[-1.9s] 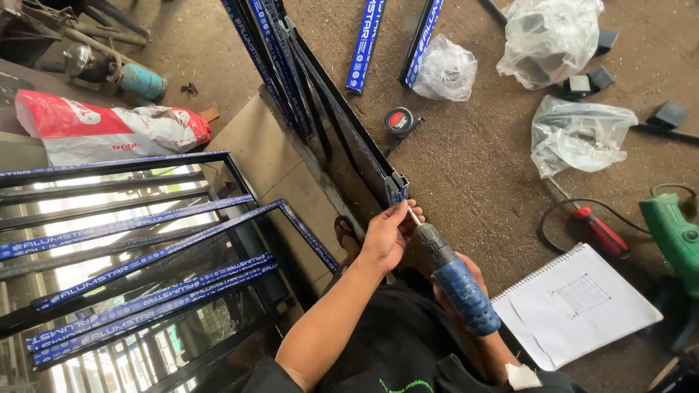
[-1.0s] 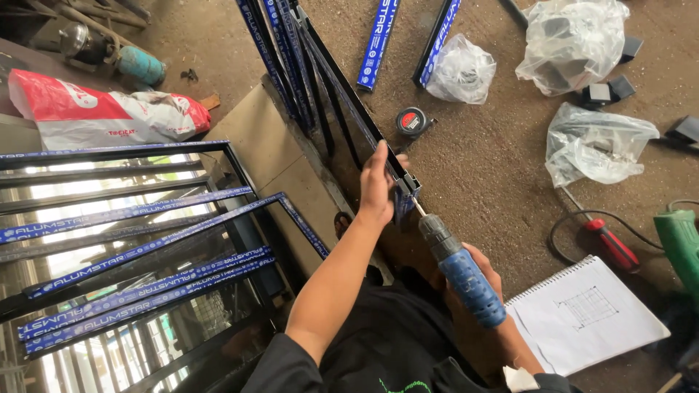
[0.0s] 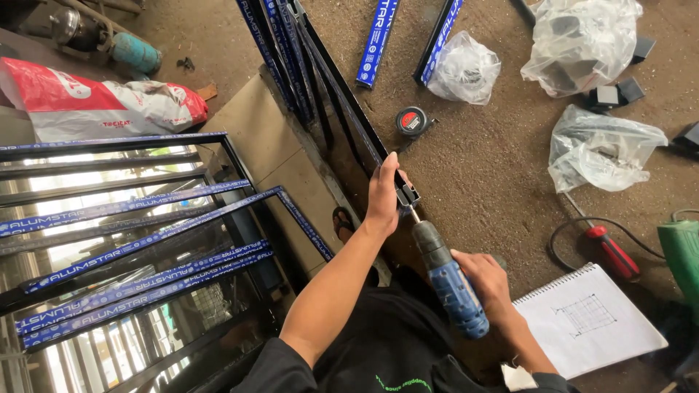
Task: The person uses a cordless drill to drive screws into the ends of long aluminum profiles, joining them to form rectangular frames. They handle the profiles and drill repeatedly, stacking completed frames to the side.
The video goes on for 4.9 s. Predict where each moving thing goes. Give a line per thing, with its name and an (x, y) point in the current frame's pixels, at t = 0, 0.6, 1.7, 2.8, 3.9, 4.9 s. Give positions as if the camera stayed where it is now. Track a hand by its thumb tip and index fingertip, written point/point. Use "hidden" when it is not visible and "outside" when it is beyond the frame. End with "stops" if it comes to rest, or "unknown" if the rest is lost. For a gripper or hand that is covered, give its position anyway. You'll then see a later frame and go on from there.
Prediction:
blue cordless drill: (452, 286) (434, 294) (422, 289) (423, 294) (488, 223) (496, 227)
black aluminum frame with blue tape: (352, 124) (326, 120) (325, 132) (322, 137) (278, 174) (318, 198)
left hand: (394, 154)/(398, 168) (371, 170)/(384, 186) (363, 174)/(370, 183) (365, 176)/(368, 197) (267, 174)/(265, 172) (284, 149)/(307, 153)
right hand: (456, 283)/(454, 252) (448, 285)/(438, 267) (436, 271)/(422, 264) (436, 271)/(418, 258) (501, 250)/(504, 201) (376, 273)/(383, 254)

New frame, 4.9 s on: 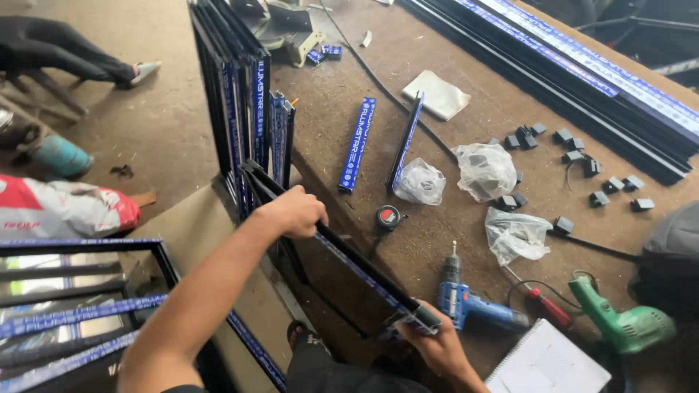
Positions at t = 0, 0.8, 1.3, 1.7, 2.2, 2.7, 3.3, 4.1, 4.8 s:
black aluminum frame with blue tape: (333, 267) (343, 219) (349, 198) (359, 193) (353, 209) (351, 211) (353, 209) (343, 225) (337, 225)
small black corner connector: (591, 167) (591, 167) (591, 167) (591, 167) (597, 165) (600, 155) (435, 251) (422, 263) hidden
left hand: (310, 223)/(324, 229) (334, 188)/(342, 188) (385, 242)/(374, 235) (402, 255)/(389, 249) (389, 268)/(375, 258) (392, 271)/(378, 260) (357, 268)/(353, 264) (278, 289)/(284, 286) (277, 311)/(281, 312)
right hand: (400, 325)/(402, 308) (405, 285)/(416, 250) unknown

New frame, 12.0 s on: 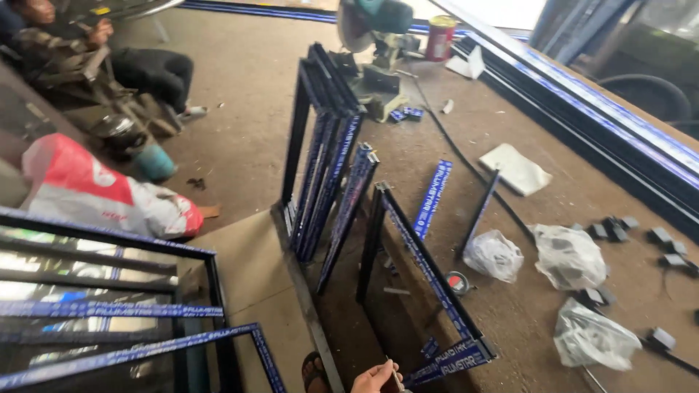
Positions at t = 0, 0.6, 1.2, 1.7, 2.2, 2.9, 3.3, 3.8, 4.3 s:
black aluminum frame with blue tape: (417, 289) (417, 289) (417, 289) (417, 289) (417, 289) (412, 275) (387, 277) (373, 277) (365, 274)
left hand: (391, 360)/(400, 368) (450, 385)/outside outside (478, 378)/(478, 377) (474, 370)/(478, 368) (445, 300)/(450, 316) (413, 313)/(417, 328) (405, 314)/(410, 329) (396, 321)/(403, 340)

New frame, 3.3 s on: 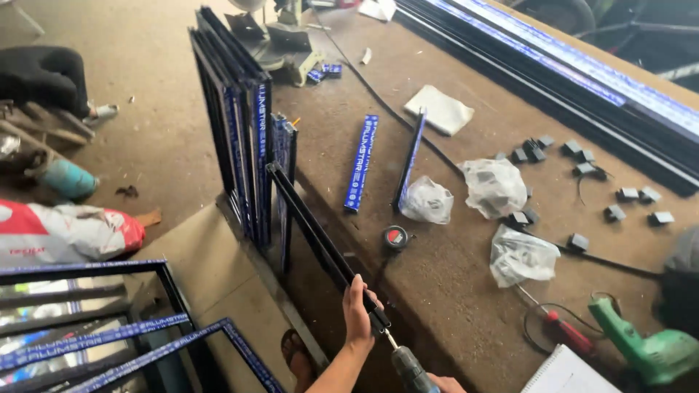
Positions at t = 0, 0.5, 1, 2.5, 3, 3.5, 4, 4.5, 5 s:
blue cordless drill: (446, 387) (415, 383) outside hidden hidden outside outside outside outside
black aluminum frame with blue tape: (323, 249) (308, 253) (300, 252) (334, 235) (328, 233) (328, 232) (327, 234) (329, 237) (331, 227)
left hand: (357, 277)/(364, 290) (347, 281)/(356, 294) (340, 290)/(351, 306) (385, 289)/(382, 278) (381, 298)/(372, 286) (372, 303)/(370, 289) (374, 315)/(367, 298) (363, 313)/(360, 300) (366, 276)/(369, 286)

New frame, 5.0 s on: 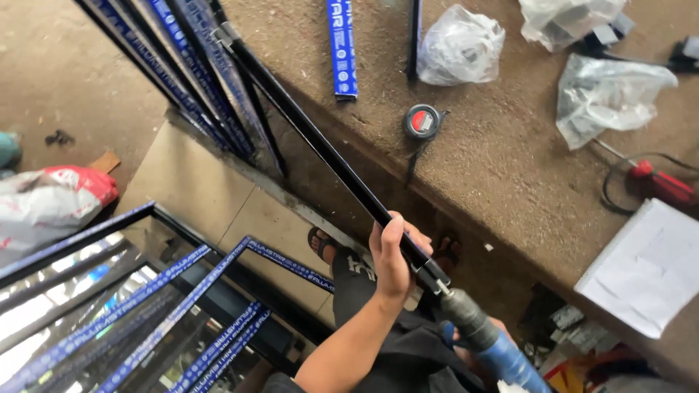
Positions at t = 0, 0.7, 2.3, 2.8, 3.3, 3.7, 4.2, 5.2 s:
blue cordless drill: (494, 351) (480, 346) hidden (446, 304) (447, 351) (446, 347) (440, 331) (440, 328)
black aluminum frame with blue tape: (325, 164) (324, 172) (302, 165) (309, 166) (305, 168) (304, 160) (307, 154) (309, 153)
left hand: (399, 218)/(407, 229) (386, 224)/(392, 233) (364, 211)/(386, 239) (371, 216)/(386, 238) (369, 222)/(382, 239) (359, 209)/(363, 212) (360, 203)/(365, 201) (335, 213)/(363, 200)
right hand: (459, 340)/(461, 336) (482, 321)/(474, 325) unknown

